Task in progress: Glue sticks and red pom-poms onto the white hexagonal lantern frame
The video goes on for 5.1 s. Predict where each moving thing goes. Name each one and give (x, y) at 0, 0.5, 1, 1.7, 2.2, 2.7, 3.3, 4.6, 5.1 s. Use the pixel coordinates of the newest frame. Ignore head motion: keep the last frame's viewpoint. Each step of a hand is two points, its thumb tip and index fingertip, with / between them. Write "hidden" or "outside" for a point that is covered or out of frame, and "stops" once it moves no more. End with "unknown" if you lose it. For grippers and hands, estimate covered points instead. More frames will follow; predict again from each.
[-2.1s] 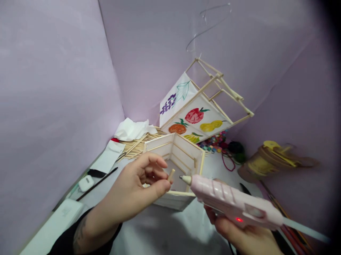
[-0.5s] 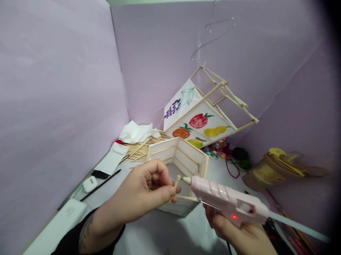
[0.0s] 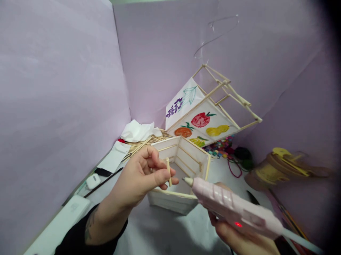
pink hot glue gun: (234, 208) (228, 210) (227, 208) (227, 207) (298, 189) outside outside outside outside
short wooden stick: (169, 172) (171, 172) (171, 172) (170, 171) (171, 154) hidden hidden hidden hidden
left hand: (175, 171)/(156, 166) (177, 172)/(153, 167) (177, 171)/(153, 167) (174, 171)/(150, 169) (175, 155)/(155, 148) (172, 145)/(173, 143) (177, 141)/(177, 143) stops
right hand: (208, 221)/(203, 206) (207, 221)/(202, 212) (207, 219)/(204, 214) (207, 218)/(208, 216) (266, 200)/(249, 188) outside/(330, 169) outside/(335, 176) outside/(322, 175) outside/(321, 173)

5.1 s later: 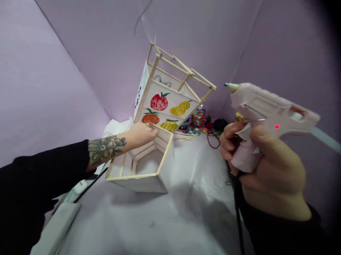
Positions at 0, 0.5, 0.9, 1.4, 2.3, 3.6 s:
left hand: (148, 132)/(149, 135) (141, 132)/(138, 135) (145, 133)/(145, 136) (148, 134)/(148, 137) (149, 133)/(148, 136) (144, 131)/(144, 136)

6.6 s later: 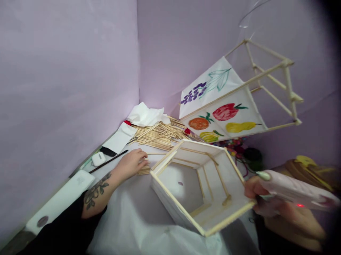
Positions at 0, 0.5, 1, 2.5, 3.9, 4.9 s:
pink hot glue gun: (296, 191) (312, 207) (297, 194) (305, 194) (284, 189) (284, 184)
white paper and wood lantern frame: (197, 186) (197, 192) (205, 184) stops
short wooden stick: hidden hidden (141, 191) (217, 149) (239, 171) (237, 164)
right hand: (285, 206)/(256, 189) (278, 211)/(269, 207) (288, 208)/(252, 185) (279, 198)/(261, 185) (257, 190)/(253, 187) (257, 185)/(253, 181)

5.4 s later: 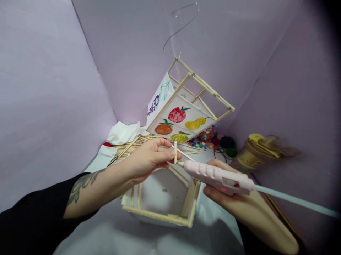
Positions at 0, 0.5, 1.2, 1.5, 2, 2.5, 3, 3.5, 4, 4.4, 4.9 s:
pink hot glue gun: (218, 178) (218, 178) (218, 177) (215, 180) (268, 160) (297, 166) (286, 166) (284, 168) (284, 169) (280, 169) (279, 170)
left hand: (182, 156)/(170, 148) (182, 155)/(170, 149) (181, 154)/(169, 151) (181, 155)/(169, 150) (163, 152)/(161, 154) (160, 151)/(164, 151) (161, 151)/(165, 150) (160, 152)/(164, 150) (161, 151)/(164, 151) (161, 152)/(163, 151) (161, 151)/(161, 153)
right hand: (201, 184)/(207, 182) (202, 183)/(209, 184) (202, 183)/(208, 183) (198, 188)/(203, 182) (241, 165)/(238, 163) (256, 165)/(257, 165) (247, 167)/(249, 165) (246, 171)/(245, 168) (249, 171)/(243, 168) (248, 172)/(239, 168) (250, 174)/(237, 168)

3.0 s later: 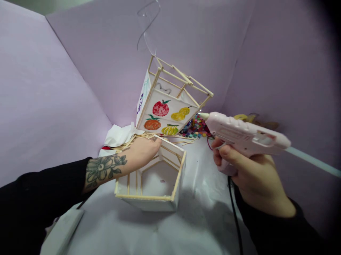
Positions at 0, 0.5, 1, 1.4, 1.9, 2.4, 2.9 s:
pink hot glue gun: (244, 137) (241, 140) (241, 140) (239, 141) (239, 142) (239, 142) hidden
left hand: (151, 146)/(155, 144) (150, 146)/(155, 144) (151, 145)/(155, 145) (151, 146)/(155, 145) (152, 145)/(152, 147) (150, 145)/(150, 149) (148, 142)/(148, 144)
right hand: (215, 145)/(218, 143) (212, 148)/(214, 146) (213, 147)/(214, 147) (212, 149)/(211, 147) stops

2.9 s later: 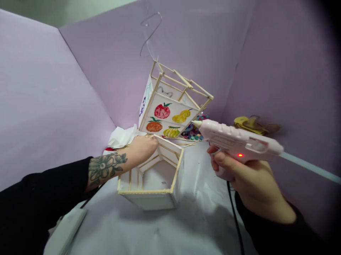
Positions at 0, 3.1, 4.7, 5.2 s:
pink hot glue gun: hidden (193, 153) (193, 140) (197, 143)
left hand: (149, 143)/(150, 146) (154, 140)/(156, 145) (104, 148)/(113, 156) (51, 170)/(66, 170)

